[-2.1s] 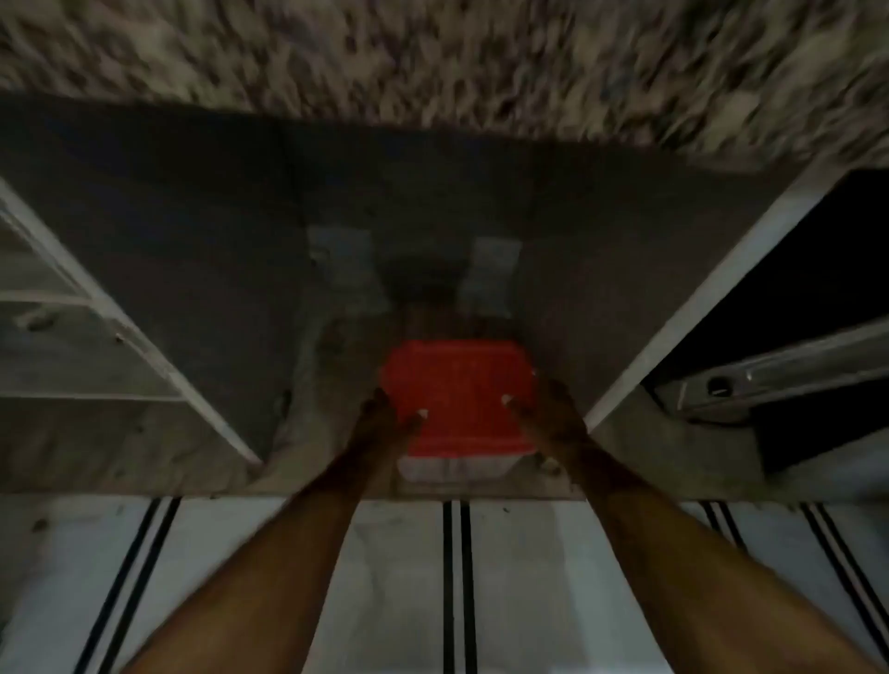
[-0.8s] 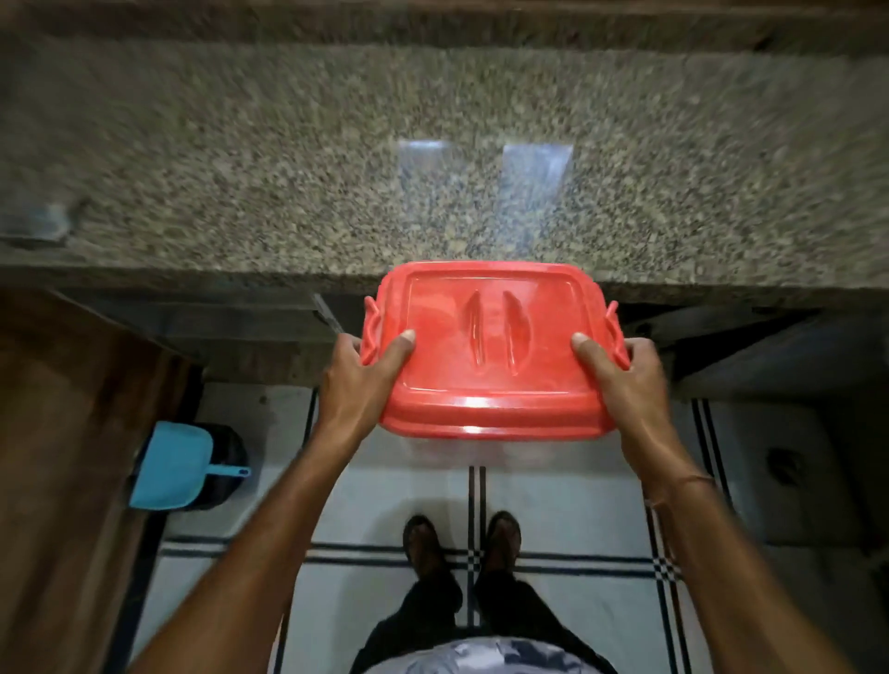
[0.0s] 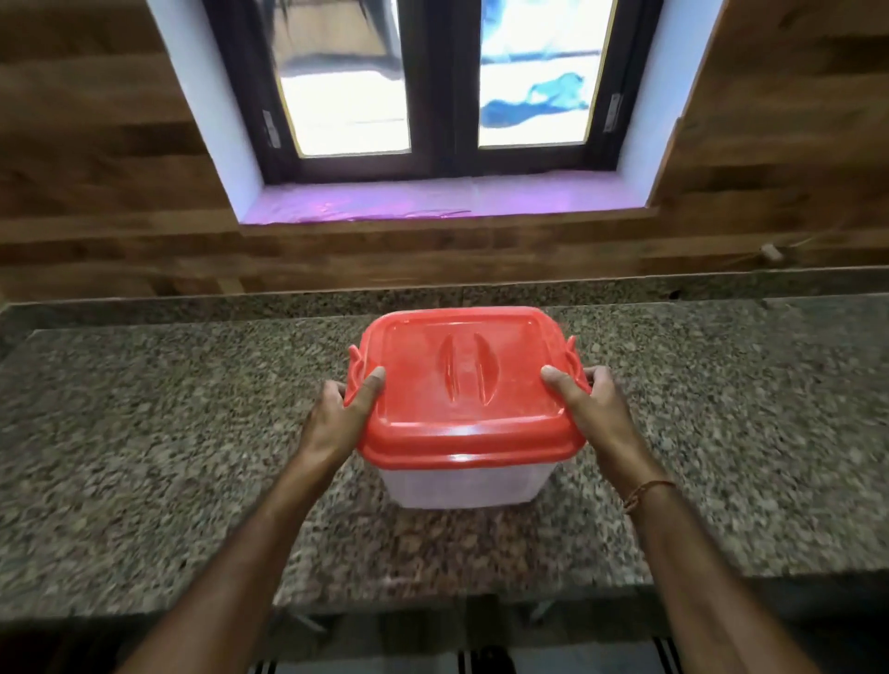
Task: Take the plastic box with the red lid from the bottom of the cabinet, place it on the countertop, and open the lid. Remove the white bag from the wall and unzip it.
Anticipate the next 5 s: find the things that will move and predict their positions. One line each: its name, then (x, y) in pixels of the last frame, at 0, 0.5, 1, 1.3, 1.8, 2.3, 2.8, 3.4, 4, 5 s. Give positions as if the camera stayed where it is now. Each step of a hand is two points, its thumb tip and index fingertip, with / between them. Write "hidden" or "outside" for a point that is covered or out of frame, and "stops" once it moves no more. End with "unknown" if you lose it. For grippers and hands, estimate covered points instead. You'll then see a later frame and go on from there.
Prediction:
clear plastic box: (467, 459) (457, 414) (420, 373) stops
red plastic lid: (468, 382) (455, 374) (448, 365) (442, 359) (493, 313) (637, 378) (575, 424) (584, 440) stops
left hand: (379, 363)/(365, 393) (339, 343)/(368, 375) (329, 321)/(336, 332) (359, 320)/(336, 318) (409, 255)/(373, 243) (600, 334)/(536, 302) (577, 347)/(530, 302) (524, 322)/(470, 288) outside outside
right hand: (544, 365)/(562, 374) (547, 315)/(545, 354) (548, 308)/(527, 320) (509, 301)/(524, 308) (551, 294)/(567, 294) (708, 368)/(716, 364) (644, 409)/(672, 401) (572, 310)/(579, 292) (44, 337)/(59, 304) outside

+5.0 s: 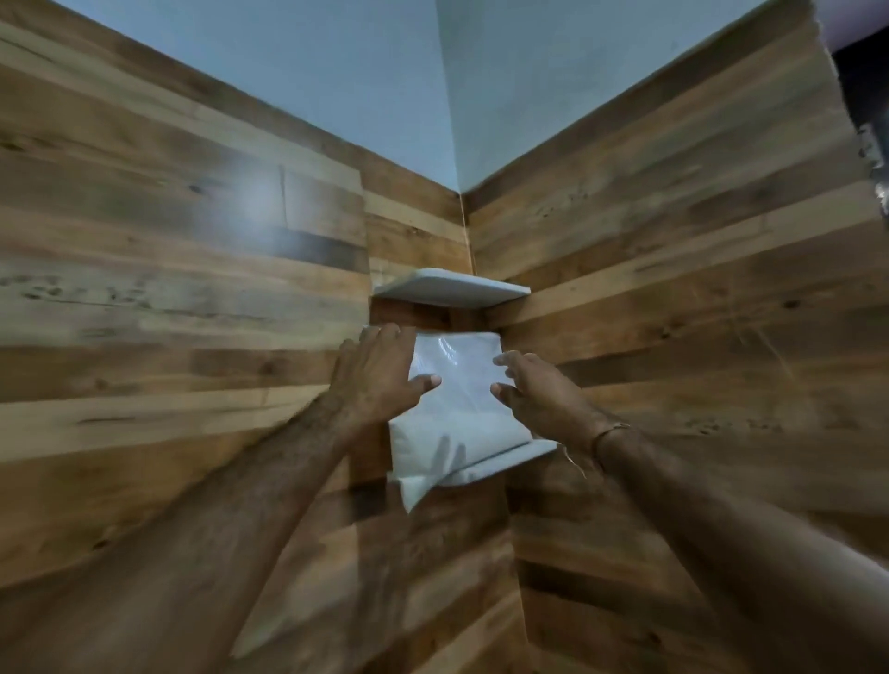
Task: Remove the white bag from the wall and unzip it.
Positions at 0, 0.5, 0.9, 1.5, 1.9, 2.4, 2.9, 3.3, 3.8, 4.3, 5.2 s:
white zip bag: (456, 410) (442, 419) (440, 420) outside hidden hidden hidden hidden hidden hidden hidden
left hand: (438, 375)/(410, 335) (423, 341)/(401, 334) (427, 339)/(409, 324) (714, 557)/(613, 560) unknown
right hand: (491, 387)/(494, 360) (451, 355)/(436, 317) (472, 344)/(474, 340) (857, 547)/outside unknown

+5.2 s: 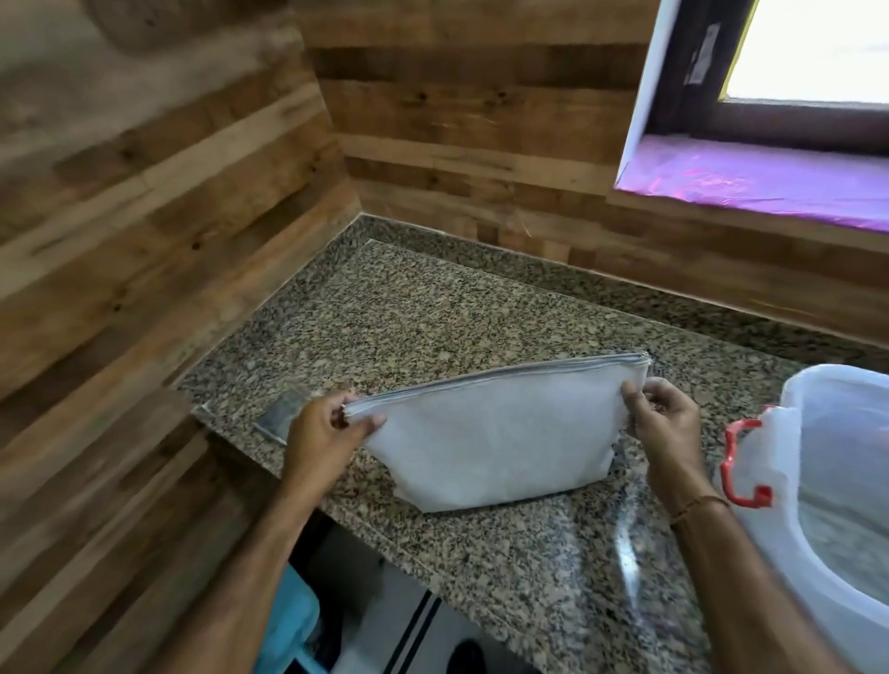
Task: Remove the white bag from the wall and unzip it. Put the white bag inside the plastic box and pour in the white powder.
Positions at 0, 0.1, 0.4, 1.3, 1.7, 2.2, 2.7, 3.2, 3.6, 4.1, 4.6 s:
white zip bag: (500, 434) (499, 435) (494, 433) (487, 472) (483, 469) (479, 479) (549, 317) outside outside outside outside
left hand: (384, 419)/(372, 414) (386, 444)/(381, 431) (379, 431)/(381, 424) (370, 458)/(378, 439) (399, 429)/(419, 460) (421, 474)/(430, 455) (472, 315)/(475, 296) outside outside outside/(849, 364) outside
right hand: (625, 381)/(623, 395) (619, 392)/(618, 403) (611, 398)/(615, 415) (583, 453)/(594, 434) (553, 427)/(585, 457) (561, 477)/(556, 464) (673, 316)/(669, 294) outside outside outside outside

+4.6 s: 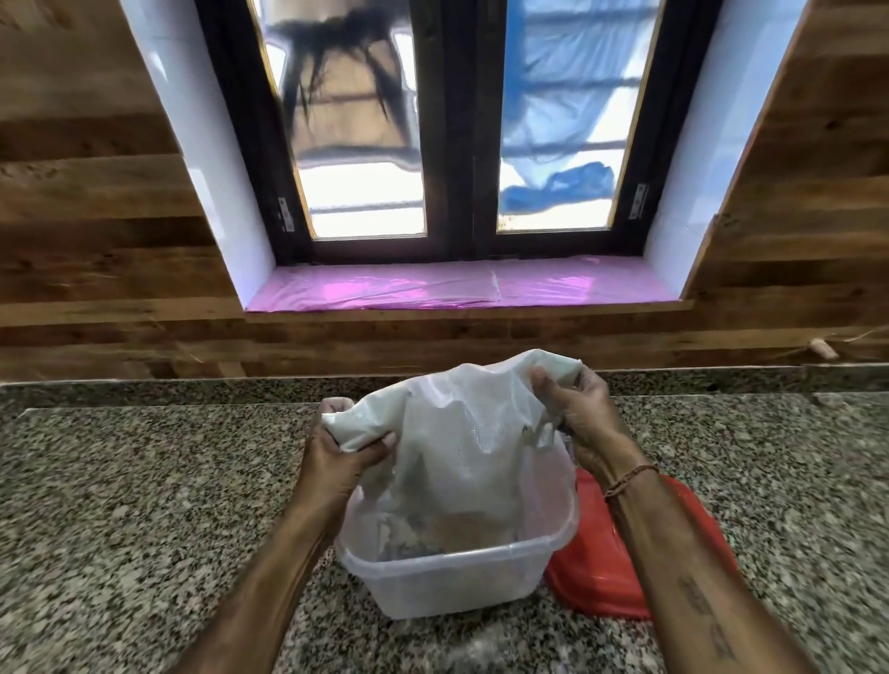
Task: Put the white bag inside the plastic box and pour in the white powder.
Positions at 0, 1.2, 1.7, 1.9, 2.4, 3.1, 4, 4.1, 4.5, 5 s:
white zip bag: (456, 434) (441, 439) (447, 436) (440, 443) (437, 450) (443, 442) (450, 450) (451, 450) (452, 444) (455, 432)
left hand: (395, 443)/(359, 412) (362, 412)/(344, 407) (421, 364)/(424, 371) (404, 367)/(405, 374) (391, 370)/(392, 377) (449, 321)/(440, 349) (476, 337)/(460, 365) (492, 339)/(472, 362) (431, 385)/(414, 393) (406, 396)/(373, 391)
right hand: (531, 375)/(537, 375) (532, 349)/(540, 356) (529, 353)/(524, 351) (521, 419)/(519, 408) (531, 400)/(537, 402) (505, 424)/(537, 437) (527, 356)/(515, 345) (510, 350)/(516, 370) (519, 368)/(520, 367) (495, 362)/(504, 369)

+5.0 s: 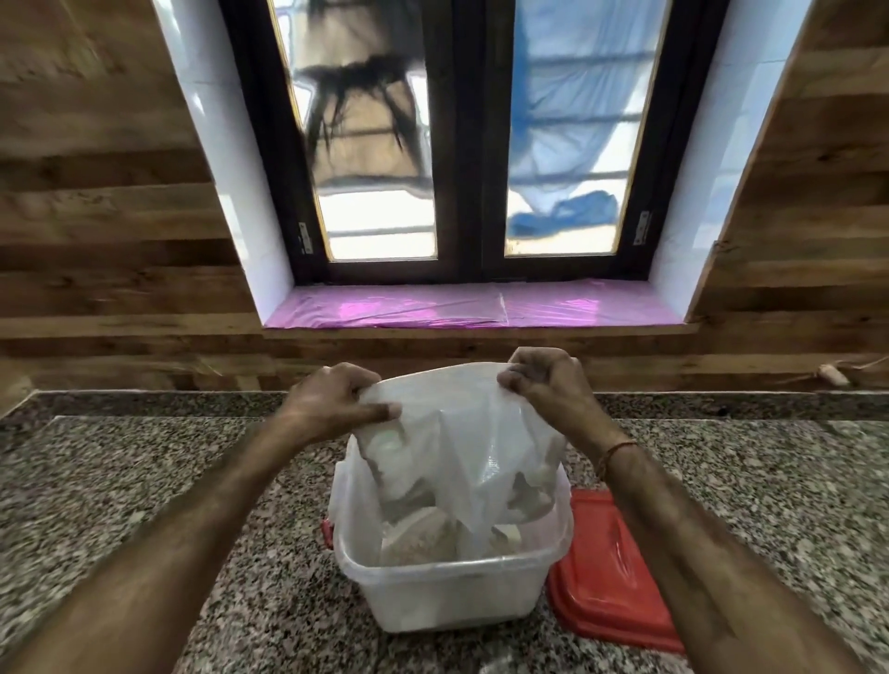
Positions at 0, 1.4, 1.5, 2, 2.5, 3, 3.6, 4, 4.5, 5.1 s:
white zip bag: (458, 445) (464, 431) (467, 430) (479, 435) (443, 434) (431, 435) (420, 444) (410, 451) (422, 442) (417, 441)
left hand: (412, 407)/(382, 403) (416, 476)/(412, 471) (413, 466)/(416, 467) (421, 445)/(421, 469) (389, 360)/(388, 369) (364, 365)/(360, 363) (332, 417)/(325, 408) (341, 431)/(338, 436) (334, 432)/(336, 428) (343, 421)/(330, 416)
right hand: (498, 379)/(506, 385) (455, 353)/(467, 363) (462, 346)/(475, 355) (473, 345)/(487, 353) (418, 361)/(430, 360) (473, 396)/(492, 367) (541, 402)/(551, 404) (500, 411)/(508, 404) (504, 395)/(508, 386) (485, 396)/(494, 393)

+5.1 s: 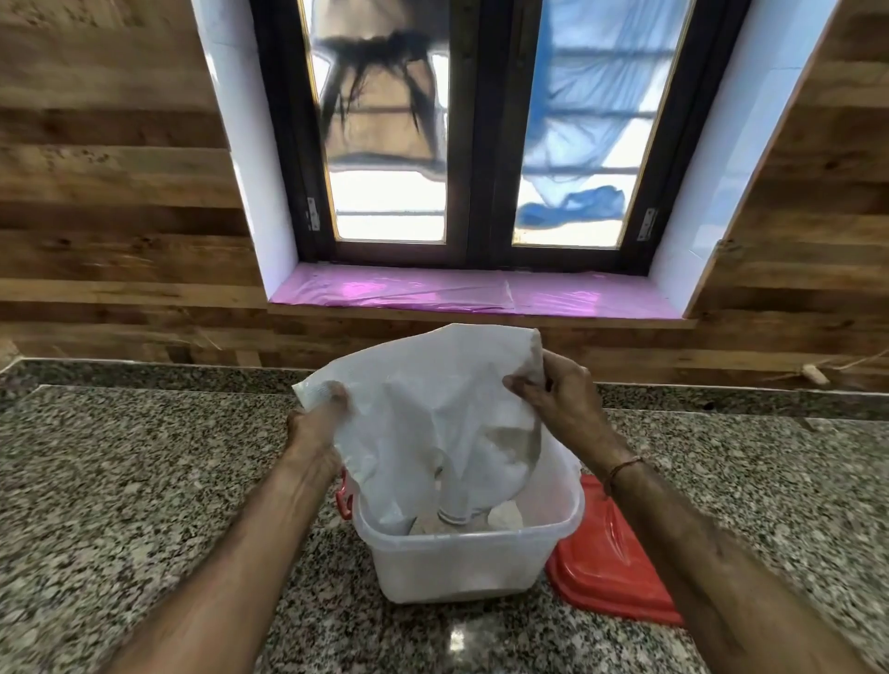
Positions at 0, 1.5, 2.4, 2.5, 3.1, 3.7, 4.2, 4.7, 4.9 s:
white zip bag: (433, 417) (452, 409) (465, 418) (459, 422) (456, 427) (454, 429) (456, 421) (446, 407) (442, 390)
left hand: (359, 396)/(343, 391) (371, 383)/(363, 371) (417, 371)/(378, 328) (444, 374)/(418, 331) (472, 341)/(472, 359) (467, 345)/(458, 367) (377, 390)/(359, 395) (375, 416)/(367, 409) (381, 426)/(373, 417)
right hand: (505, 375)/(512, 373) (535, 424)/(538, 423) (557, 430)/(544, 417) (551, 421)/(540, 419) (479, 423)/(575, 368) (534, 385)/(534, 400) (530, 415)/(529, 414) (510, 434)/(507, 421) (525, 410)/(522, 408)

